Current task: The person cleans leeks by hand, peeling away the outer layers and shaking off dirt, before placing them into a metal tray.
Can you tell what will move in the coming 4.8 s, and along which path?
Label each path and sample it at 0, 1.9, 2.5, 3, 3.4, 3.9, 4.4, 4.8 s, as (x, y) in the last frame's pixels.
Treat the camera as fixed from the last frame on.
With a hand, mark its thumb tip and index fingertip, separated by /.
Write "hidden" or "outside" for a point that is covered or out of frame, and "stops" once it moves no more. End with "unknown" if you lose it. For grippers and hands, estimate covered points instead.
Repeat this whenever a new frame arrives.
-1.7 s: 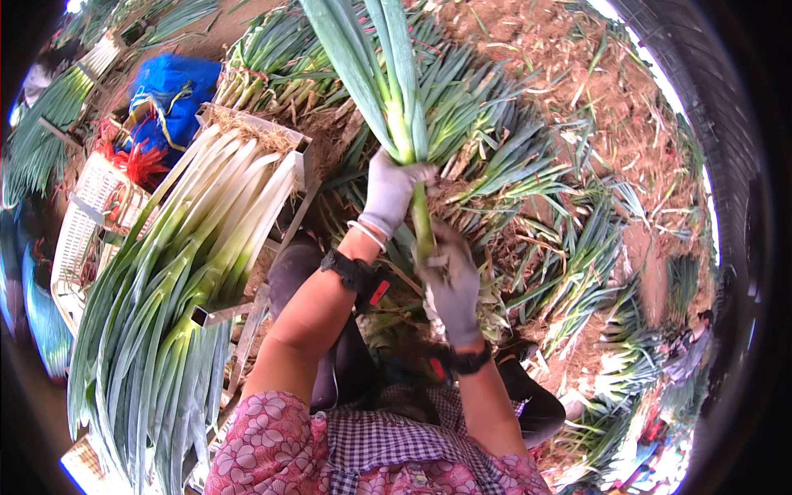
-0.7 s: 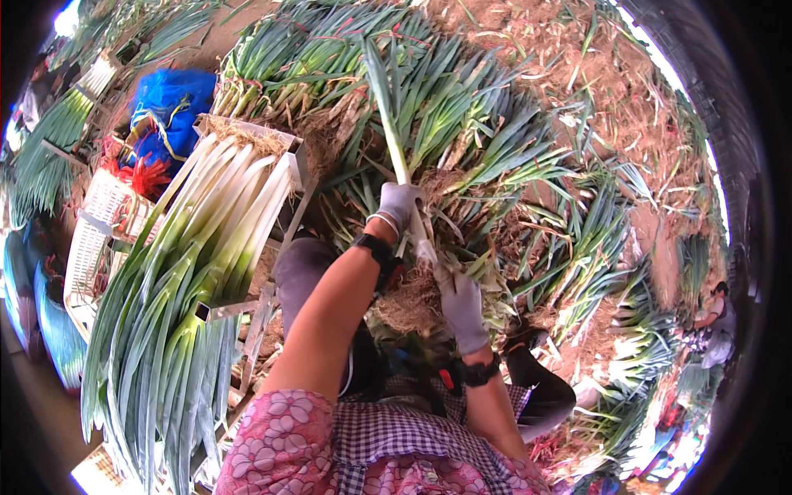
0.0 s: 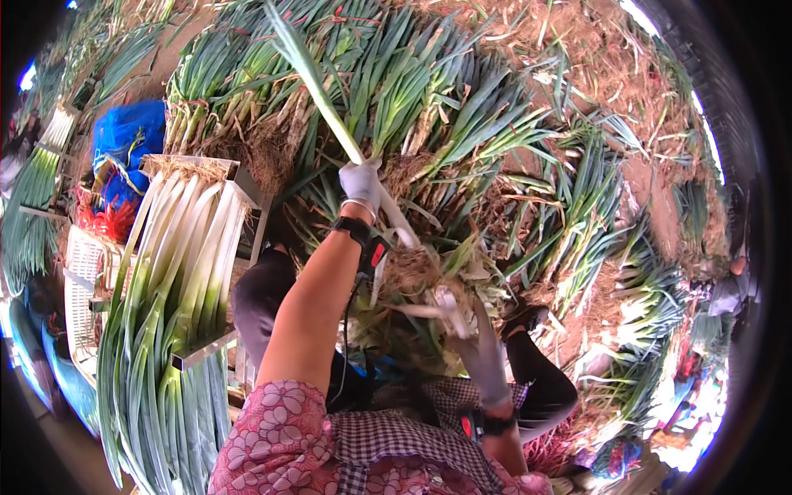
leek with green leaves and white stalk: (355, 156) (353, 169) (349, 204) (358, 214) (326, 199) (478, 249) (361, 127) (152, 374)
left hand: (376, 158)/(373, 163) (383, 170)/(382, 181) (382, 204)/(384, 213) (388, 232)/(391, 240) (363, 220)/(367, 219) (498, 317)/(496, 258) unknown
right hand: (453, 335)/(476, 300) (456, 297)/(469, 271) (432, 319)/(440, 293) (422, 308)/(423, 286) (544, 340)/(542, 320) (508, 249)/(499, 232) (723, 210)/(677, 142) (382, 228)/(370, 227)

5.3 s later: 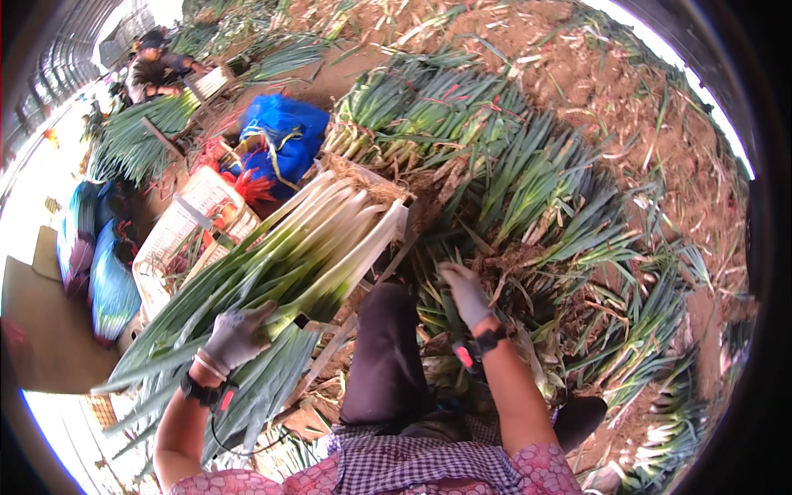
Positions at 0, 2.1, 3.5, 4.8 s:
leek with green leaves and white stalk: hidden (508, 255) (507, 241) (480, 222)
left hand: (266, 340)/(273, 304) (502, 242)/(514, 245) (512, 238)/(508, 226) (479, 212)/(475, 201)
right hand: (444, 270)/(439, 267) (500, 290)/(506, 279) (520, 278)/(516, 274) (502, 349)/(510, 341)

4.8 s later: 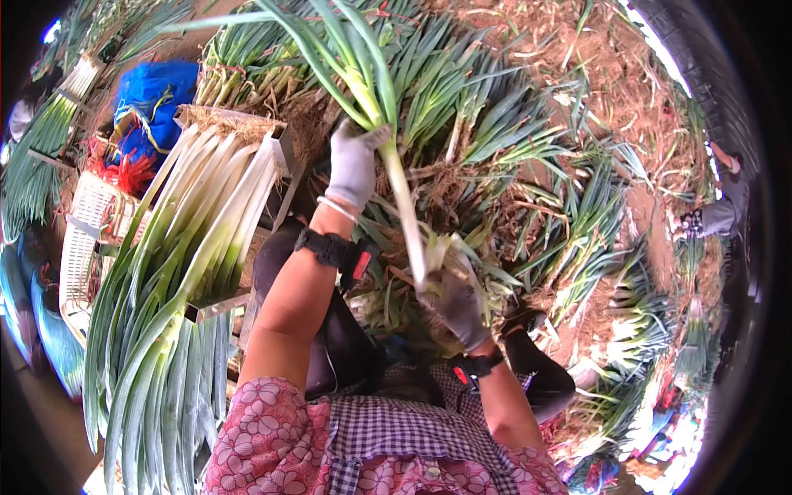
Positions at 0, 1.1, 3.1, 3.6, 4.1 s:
leek with green leaves and white stalk: (384, 139) (382, 144) (119, 264) (120, 247) (138, 212)
left hand: (380, 127)/(374, 116) (396, 147)/(396, 152) (133, 262)/(121, 270) (132, 251)/(117, 262) (153, 198)/(154, 202)
right hand: (437, 283)/(445, 272) (479, 364)/(480, 358) (429, 183)/(416, 180) (413, 212)/(406, 214) (414, 244)/(406, 243)

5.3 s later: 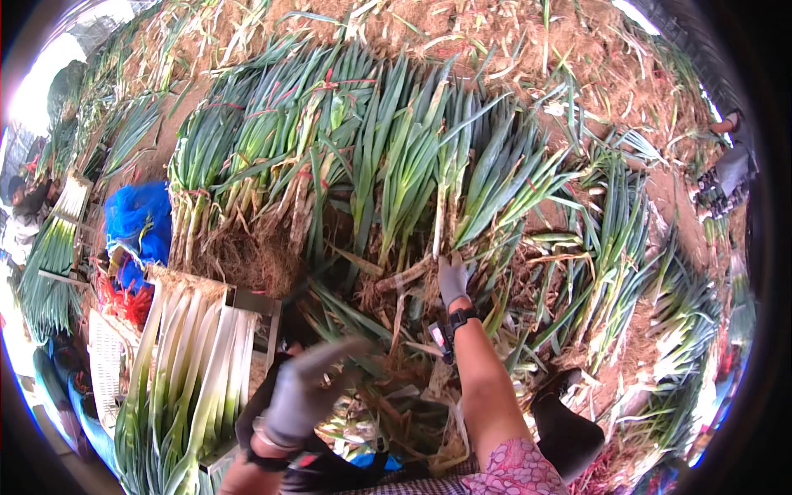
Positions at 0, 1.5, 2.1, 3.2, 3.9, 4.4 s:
leek with green leaves and white stalk: (445, 179) (450, 329) (369, 271) (374, 276) (325, 291) (290, 266)
left hand: (353, 372)/(360, 349) (424, 362)/(421, 355) (352, 275)/(354, 264) (343, 288)/(341, 269) (334, 286)/(351, 293) (296, 251)/(297, 265)
right hand: (437, 256)/(454, 249) (443, 350)/(441, 350) (400, 345)/(401, 334) (397, 381)/(405, 369) (378, 408)/(377, 407) (468, 465)/(470, 450)

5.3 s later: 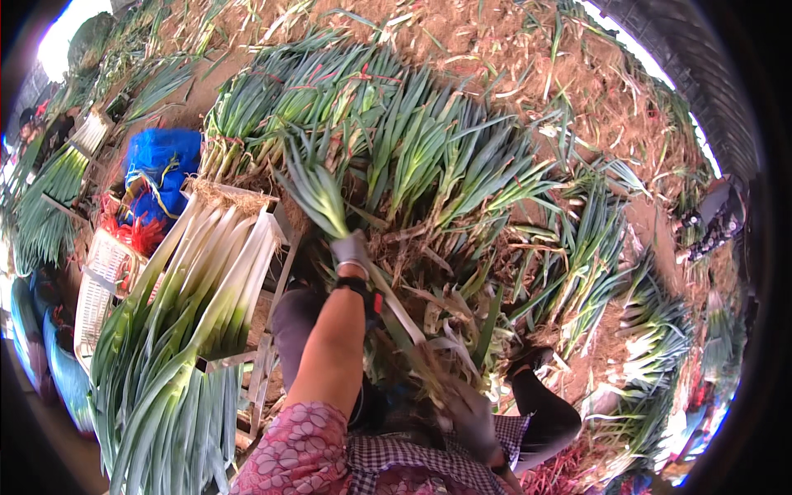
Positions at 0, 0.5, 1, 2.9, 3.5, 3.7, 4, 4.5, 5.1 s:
leek with green leaves and white stalk: (346, 241) (316, 219) (324, 221) (328, 195) (333, 206) (335, 209) (349, 204) (379, 219) (337, 190)
thick leek with green leaves: hidden (459, 198) (459, 198) (380, 204) (377, 209) (382, 209) (391, 216) (414, 235) (381, 195)
left hand: (359, 228)/(356, 233) (343, 212)/(343, 206) (351, 218)/(352, 217) (362, 188)/(366, 194) (364, 203)/(369, 202) (362, 206)/(379, 193) (373, 203)/(374, 207) (407, 223)/(407, 216) (359, 183)/(367, 186)
right hand: (450, 397)/(443, 379) (438, 261)/(440, 252) (417, 241)/(422, 242) (446, 323)/(452, 309) (449, 334)/(450, 322) (433, 315)/(430, 292) (401, 295)/(421, 268) (397, 241)/(404, 220) (456, 343)/(470, 320)

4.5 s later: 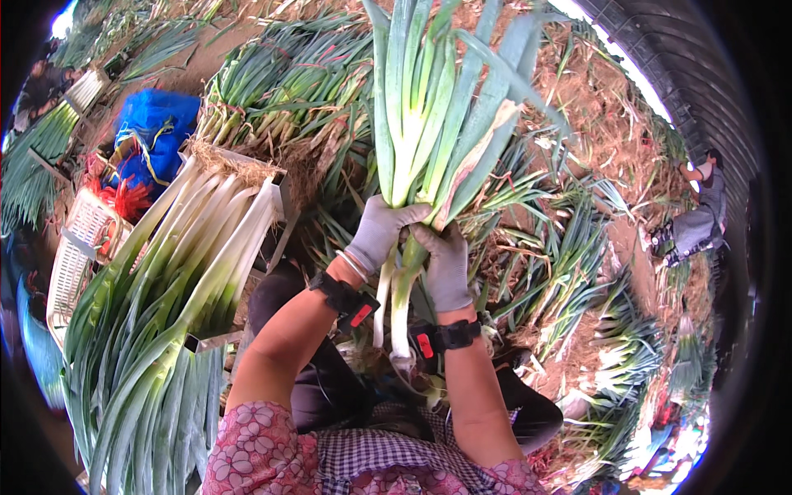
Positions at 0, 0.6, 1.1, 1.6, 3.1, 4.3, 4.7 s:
leek with green leaves and white stalk: (397, 204) (362, 169) (377, 191) (376, 194) (389, 214) (346, 169) (348, 183)
thick leek with green leaves: (423, 225) (397, 182) (420, 199) (401, 198) (397, 214) (341, 176) (342, 189)
left hand: (426, 211)/(424, 205) (387, 165)/(391, 170) (411, 193)/(406, 194) (409, 188)/(404, 188) (407, 212)/(404, 215) (359, 158)/(351, 161) (352, 165)/(346, 167)
right hand: (417, 227)/(422, 208) (452, 335)/(467, 315) (412, 247)/(423, 236) (419, 319)/(423, 317) (465, 326)/(450, 323) (408, 310)/(417, 287) (458, 342)/(467, 320)

